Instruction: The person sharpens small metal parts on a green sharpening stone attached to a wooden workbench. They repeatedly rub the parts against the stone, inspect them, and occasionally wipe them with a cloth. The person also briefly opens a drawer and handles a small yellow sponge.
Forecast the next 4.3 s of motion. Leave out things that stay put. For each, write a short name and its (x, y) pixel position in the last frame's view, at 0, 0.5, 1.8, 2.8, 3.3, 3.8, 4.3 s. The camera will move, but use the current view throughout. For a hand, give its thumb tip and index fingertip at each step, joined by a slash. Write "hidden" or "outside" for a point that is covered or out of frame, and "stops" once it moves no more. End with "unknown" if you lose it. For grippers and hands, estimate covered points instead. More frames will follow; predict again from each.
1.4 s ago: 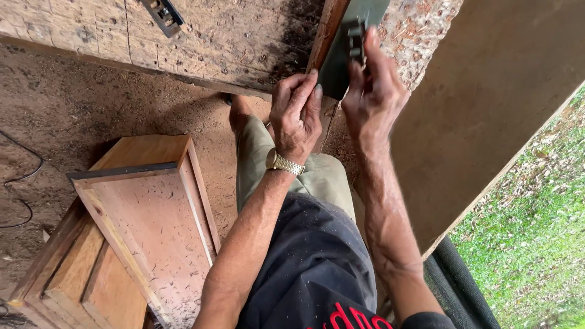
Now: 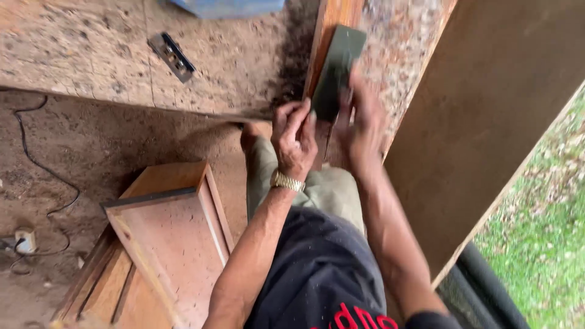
slotted metal planer blade: (345, 84) (341, 82) (346, 50) (345, 57) (332, 111) (353, 60) (335, 105)
right hand: (348, 89)/(354, 71) (340, 86)/(348, 65) (348, 65)/(359, 37) (343, 85)/(352, 64) (340, 111)/(348, 92) (352, 73)/(363, 51) (335, 116)/(350, 94)

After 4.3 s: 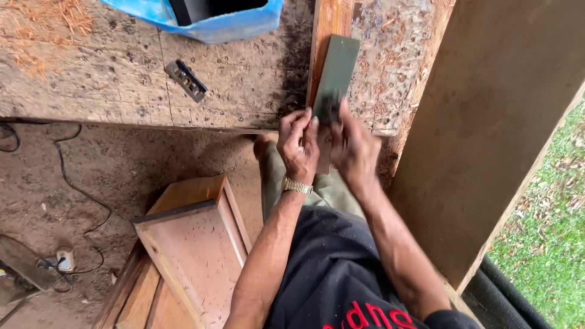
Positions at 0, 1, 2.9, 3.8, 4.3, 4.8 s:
slotted metal planer blade: (333, 109) (383, 112) (353, 88) (346, 91) (346, 92) (347, 66)
left hand: (314, 118)/(309, 108) (343, 123)/(314, 106) outside (322, 125)/(346, 29) (318, 97)/(315, 83) (315, 98)/(314, 86)
right hand: (334, 119)/(346, 97) (393, 132)/(393, 106) (360, 92)/(369, 76) (342, 105)/(362, 79) (343, 105)/(358, 85) (343, 89)/(358, 69)

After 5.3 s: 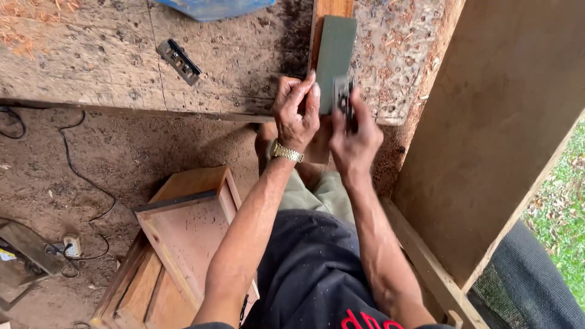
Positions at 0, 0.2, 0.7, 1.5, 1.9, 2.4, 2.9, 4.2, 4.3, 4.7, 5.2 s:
slotted metal planer blade: (344, 99) (345, 48) (341, 101) (348, 55) (342, 93) (347, 55) (342, 105) (360, 60) (348, 113) (313, 145) (322, 150)
left hand: (315, 86)/(313, 72) (314, 89)/(313, 76) (314, 89)/(312, 76) (313, 89)/(311, 75) (313, 83)/(311, 71) (314, 90)/(312, 77) (314, 89)/(312, 76) (308, 94)/(299, 77) (310, 112)/(291, 82) (314, 159)/(302, 162) (323, 170)/(311, 174)
right hand: (343, 100)/(358, 81) (342, 78)/(356, 57) (340, 96)/(354, 78) (340, 86)/(357, 64) (342, 96)/(356, 76) (345, 82)/(357, 59) (344, 102)/(357, 80) (366, 77)/(369, 49) (368, 113)/(354, 92) (342, 148)/(323, 141) (326, 155)/(322, 157)

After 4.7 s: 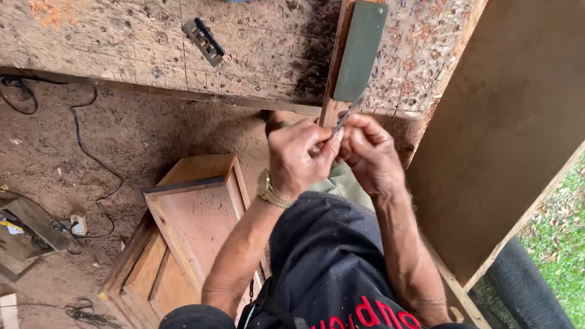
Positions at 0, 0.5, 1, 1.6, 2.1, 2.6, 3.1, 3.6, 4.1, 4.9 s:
slotted metal planer blade: (342, 122) (349, 128) (374, 75) (352, 66) (362, 31) (345, 80) (363, 14) (341, 86) (360, 8) (354, 54)
left hand: (342, 135)/(331, 137) (351, 146)/(340, 149) (343, 126)/(322, 105) (330, 97)/(321, 85) (329, 100)/(323, 90) (326, 93)/(321, 83) (327, 97)/(321, 87) stops
right hand: (370, 127)/(350, 119) (352, 135)/(347, 137) (370, 85)/(378, 79) (353, 83)/(364, 52) (366, 57)/(368, 36) (352, 77)/(357, 59) (360, 34)/(368, 12) (339, 84)/(357, 62) (358, 34)/(370, 8) (358, 65)/(365, 46)

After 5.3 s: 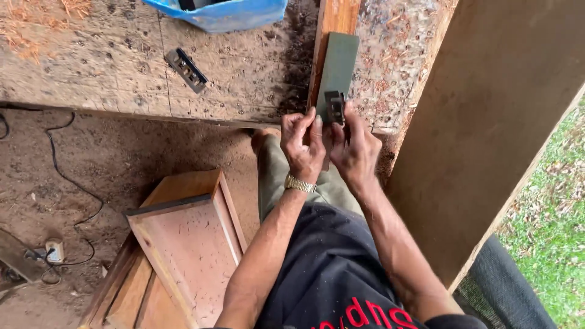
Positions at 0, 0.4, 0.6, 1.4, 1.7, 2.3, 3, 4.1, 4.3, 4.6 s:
slotted metal planer blade: (335, 108) (381, 30) (361, 131) (360, 152) (362, 141) (371, 137) (367, 134) (358, 78) (355, 78) (355, 65)
left hand: (318, 119)/(313, 109) (318, 119)/(309, 107) (338, 127)/(330, 95) (347, 141)/(350, 121) (348, 154)/(340, 152) (328, 132)/(350, 148) (365, 157)/(365, 148) (330, 108)/(320, 96) (328, 107)/(320, 96) (324, 104)/(318, 94)
right hand: (342, 105)/(347, 91) (375, 48)/(381, 34) (382, 148)/(366, 125) (375, 158)/(359, 142) (386, 140)/(364, 141) (376, 148)/(367, 145) (370, 145)/(351, 124) (357, 86)/(372, 66) (351, 91)/(368, 66) (350, 81)/(365, 60)

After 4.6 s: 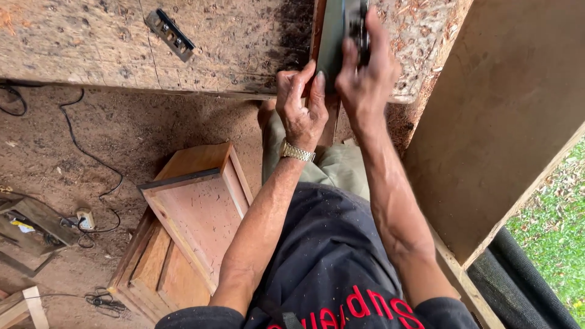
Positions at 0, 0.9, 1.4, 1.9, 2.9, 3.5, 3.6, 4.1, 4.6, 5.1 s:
slotted metal planer blade: (356, 27) (355, 52) (355, 49) (357, 27) (358, 15) (353, 26) (347, 68) (427, 59) (359, 123) (359, 160)
left hand: (321, 77)/(313, 64) (322, 75)/(317, 59) (323, 78)/(317, 63) (322, 78)/(318, 64) (323, 76)/(317, 61) (321, 77)/(315, 62) (320, 76)/(314, 61) (318, 79)/(309, 62) (307, 95)/(300, 78) (325, 176)/(319, 159)
right hand: (351, 48)/(368, 21) (353, 51)/(366, 26) (351, 60)/(365, 39) (352, 47)/(367, 24) (354, 46)/(366, 25) (350, 55)/(360, 36) (347, 71)/(358, 51) (431, 75)/(419, 55) (384, 142)/(371, 110) (403, 136)/(367, 144)

